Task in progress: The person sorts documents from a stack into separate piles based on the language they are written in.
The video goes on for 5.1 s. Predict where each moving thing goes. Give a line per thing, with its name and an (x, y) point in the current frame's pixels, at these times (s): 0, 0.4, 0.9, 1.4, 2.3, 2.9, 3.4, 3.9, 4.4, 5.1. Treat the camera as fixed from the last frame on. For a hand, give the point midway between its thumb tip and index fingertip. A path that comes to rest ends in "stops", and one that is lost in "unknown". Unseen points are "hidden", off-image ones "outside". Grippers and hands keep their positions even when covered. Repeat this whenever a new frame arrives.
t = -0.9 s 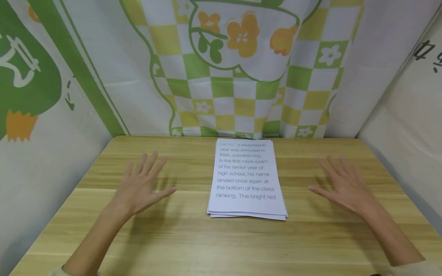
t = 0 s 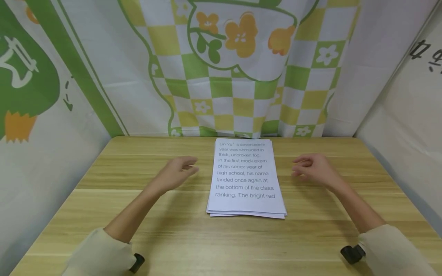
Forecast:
white sheet with English text: (245, 172) (245, 172) (245, 172) (245, 172) (246, 173) (247, 173) (247, 172) (246, 171) (246, 170) (227, 167)
left hand: (192, 162) (198, 162) (205, 162) (208, 162) (210, 161) (209, 159) (209, 159) (210, 161) (210, 162) (192, 160)
right hand: (285, 165) (276, 166) (270, 166) (270, 165) (269, 167) (268, 163) (267, 166) (267, 167) (268, 166) (252, 162)

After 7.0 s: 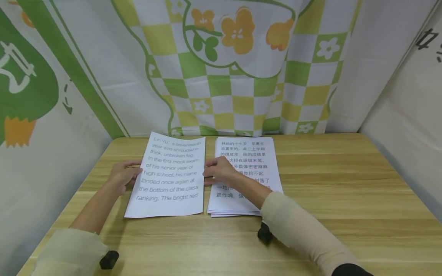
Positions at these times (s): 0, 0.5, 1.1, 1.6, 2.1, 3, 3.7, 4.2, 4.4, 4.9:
left hand: (138, 165) (137, 167) (135, 165) (133, 164) (142, 160) (196, 163) (204, 163) stops
right hand: (199, 168) (196, 167) (199, 165) (195, 166) (202, 168) (268, 160) (274, 161) stops

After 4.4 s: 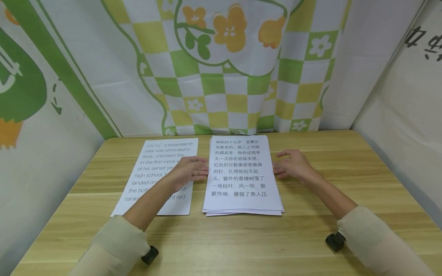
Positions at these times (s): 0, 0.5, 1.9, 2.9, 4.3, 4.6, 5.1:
white sheet with Chinese text: (240, 171) (240, 171) (243, 172) (259, 168) (289, 167) (296, 166) (305, 168)
left hand: (201, 162) (201, 161) (206, 165) (220, 162) (248, 161) (254, 163) (264, 164)
right hand: (268, 159) (270, 158) (264, 162) (279, 159) (308, 158) (315, 158) (323, 159)

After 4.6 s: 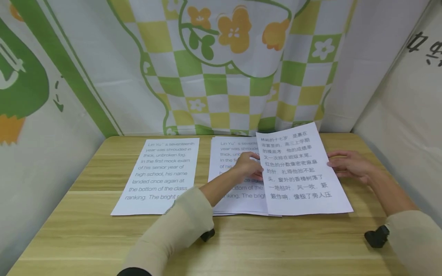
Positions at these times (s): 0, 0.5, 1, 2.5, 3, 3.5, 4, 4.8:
white sheet with Chinese text: (297, 168) (306, 170) (314, 171) stops
left hand: (256, 164) (265, 166) (273, 167) (275, 170) (251, 164) (216, 161) (201, 162) (201, 165)
right hand: (316, 160) (324, 161) (332, 161) (332, 158) (300, 161) (278, 165) (274, 165) (272, 165)

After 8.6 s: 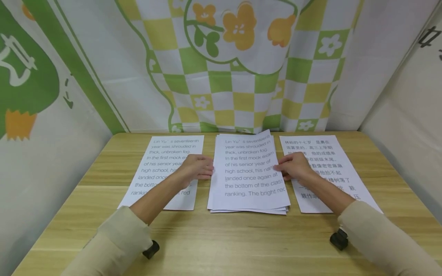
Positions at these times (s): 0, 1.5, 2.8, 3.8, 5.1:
white sheet with English text: (248, 169) (246, 162) (200, 162) (169, 167) (169, 170)
left hand: (206, 161) (206, 157) (163, 158) (134, 159) (141, 160)
right hand: (268, 165) (269, 157) (225, 158) (195, 166) (221, 167)

